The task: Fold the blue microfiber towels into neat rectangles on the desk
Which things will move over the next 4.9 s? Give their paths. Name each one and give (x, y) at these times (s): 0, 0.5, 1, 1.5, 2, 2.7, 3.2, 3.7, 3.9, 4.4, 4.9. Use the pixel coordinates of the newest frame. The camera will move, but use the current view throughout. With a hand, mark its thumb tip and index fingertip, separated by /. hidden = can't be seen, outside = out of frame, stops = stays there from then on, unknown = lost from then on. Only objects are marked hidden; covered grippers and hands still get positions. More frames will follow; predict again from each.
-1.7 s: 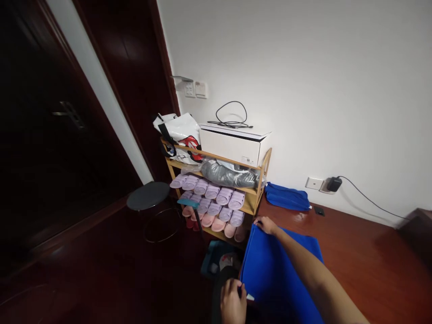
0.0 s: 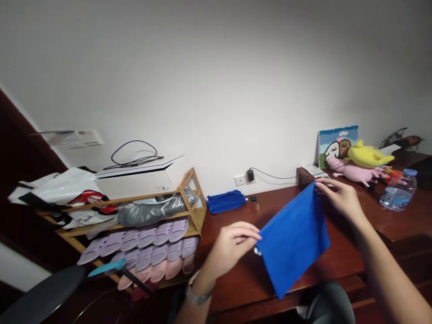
blue microfiber towel: (295, 238) (274, 246) (260, 251) (261, 257) (263, 255) (258, 256) stops
left hand: (259, 238)/(262, 241) (253, 267)/(253, 265) (232, 289)/(233, 286) (227, 294)/(230, 292) (250, 246)/(255, 241) (236, 236)/(229, 229) (248, 232)/(244, 222) (252, 234)/(246, 225) (236, 235)/(231, 226) (237, 234)/(232, 226) (250, 234)/(247, 224)
right hand: (317, 184)/(316, 182) (251, 210)/(248, 210) (283, 248)/(281, 238) (275, 229)/(276, 221) (273, 229)/(275, 220) (273, 230)/(275, 221) (273, 230)/(274, 220) (273, 230)/(275, 221) (274, 230)/(274, 221) (276, 230)/(276, 221) (277, 237)/(279, 228)

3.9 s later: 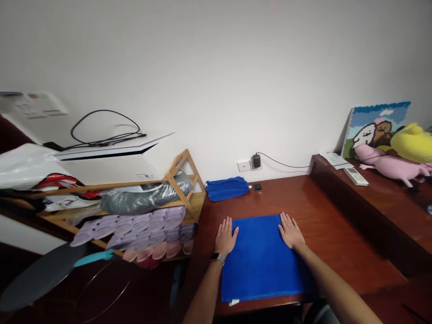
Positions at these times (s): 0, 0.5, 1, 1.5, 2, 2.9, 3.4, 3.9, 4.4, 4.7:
left hand: (236, 227)/(230, 217) (237, 227)/(231, 217) (252, 229)/(248, 217) (245, 252)/(237, 237) (238, 256)/(230, 240) (238, 271)/(231, 252) (232, 275)/(226, 256) (296, 270)/(292, 249) (231, 259)/(223, 244) (231, 259)/(225, 244)
right hand: (278, 225)/(279, 214) (282, 226)/(282, 215) (283, 235)/(284, 223) (283, 236)/(285, 223) (291, 260)/(291, 243) (293, 263)/(292, 245) (289, 269)/(290, 250) (291, 270)/(289, 251) (289, 267)/(290, 250) (281, 234)/(282, 222)

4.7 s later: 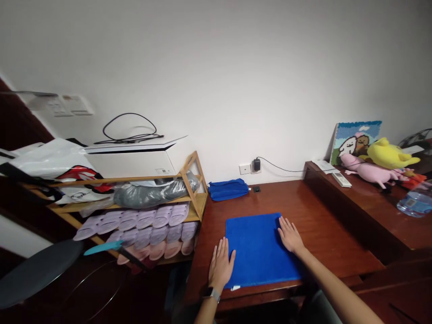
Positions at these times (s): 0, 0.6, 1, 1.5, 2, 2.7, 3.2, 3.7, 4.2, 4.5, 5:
left hand: (234, 252)/(228, 239) (266, 234)/(263, 221) (258, 225)/(253, 216) (235, 225)/(232, 216) (241, 224)/(238, 214) (234, 242)/(227, 230) (235, 241)/(228, 230) (286, 257)/(281, 240) (236, 261)/(229, 246) (236, 261)/(229, 246) (243, 255)/(238, 240)
right hand: (279, 229)/(280, 220) (276, 222)/(276, 214) (276, 223)/(277, 214) (276, 222)/(277, 214) (280, 234)/(281, 224) (281, 234)/(281, 224) (287, 256)/(288, 242) (288, 257)/(287, 242) (288, 255)/(287, 241) (283, 252)/(284, 238) (282, 241)/(283, 230)

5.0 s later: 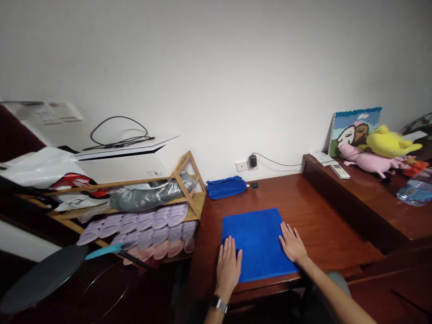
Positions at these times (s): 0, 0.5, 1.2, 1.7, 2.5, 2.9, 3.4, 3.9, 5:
left hand: (240, 250)/(235, 236) (263, 234)/(257, 223) (235, 235)/(229, 225) (269, 223)/(265, 212) (230, 223)/(226, 213) (231, 221)/(227, 212) (272, 237)/(268, 224) (233, 239)/(226, 229) (227, 260)/(221, 245)
right hand: (279, 236)/(281, 224) (280, 236)/(281, 224) (271, 218)/(273, 209) (272, 219)/(273, 209) (272, 218)/(273, 209) (278, 233)/(279, 222) (278, 233)/(279, 222) (279, 236)/(280, 224) (282, 253)/(283, 238)

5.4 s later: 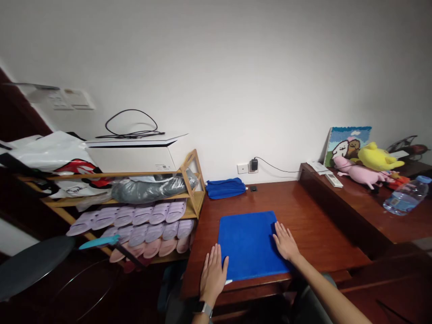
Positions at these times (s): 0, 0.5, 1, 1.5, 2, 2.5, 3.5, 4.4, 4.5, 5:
left hand: (227, 259)/(221, 244) (270, 241)/(266, 226) (232, 237)/(227, 226) (231, 236)/(224, 226) (246, 234)/(242, 221) (255, 223)/(250, 213) (264, 230)/(260, 219) (231, 243)/(223, 232) (233, 243)/(227, 231) (266, 262)/(260, 244)
right hand: (274, 235)/(276, 225) (273, 235)/(274, 225) (272, 236)/(274, 225) (269, 219)/(271, 211) (268, 221)/(270, 213) (268, 223)/(270, 214) (274, 239)/(274, 228) (278, 251)/(279, 238) (278, 254)/(279, 241) (280, 257)/(280, 241)

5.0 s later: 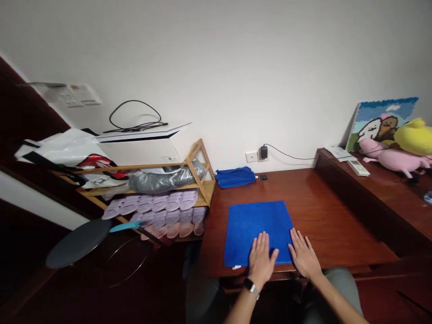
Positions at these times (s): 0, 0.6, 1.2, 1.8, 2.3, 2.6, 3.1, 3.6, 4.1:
blue microfiber towel: (259, 232) (259, 232) (259, 240) (276, 244) (311, 258) (311, 181) (301, 171) (303, 181) (300, 183)
left hand: (275, 250)/(269, 232) (233, 262)/(231, 245) (228, 279)/(238, 270) (227, 245)/(231, 237) (263, 218)/(262, 218) (278, 162)/(278, 162) (283, 182)/(285, 185) (283, 204)/(287, 202) (227, 213)/(230, 208)
right hand: (289, 245)/(290, 229) (290, 243)/(291, 229) (306, 275)/(294, 261) (335, 243)/(326, 234) (373, 215)/(361, 210) (351, 154)/(346, 155) (337, 176)/(331, 173) (334, 200)/(330, 194) (254, 194)/(250, 194)

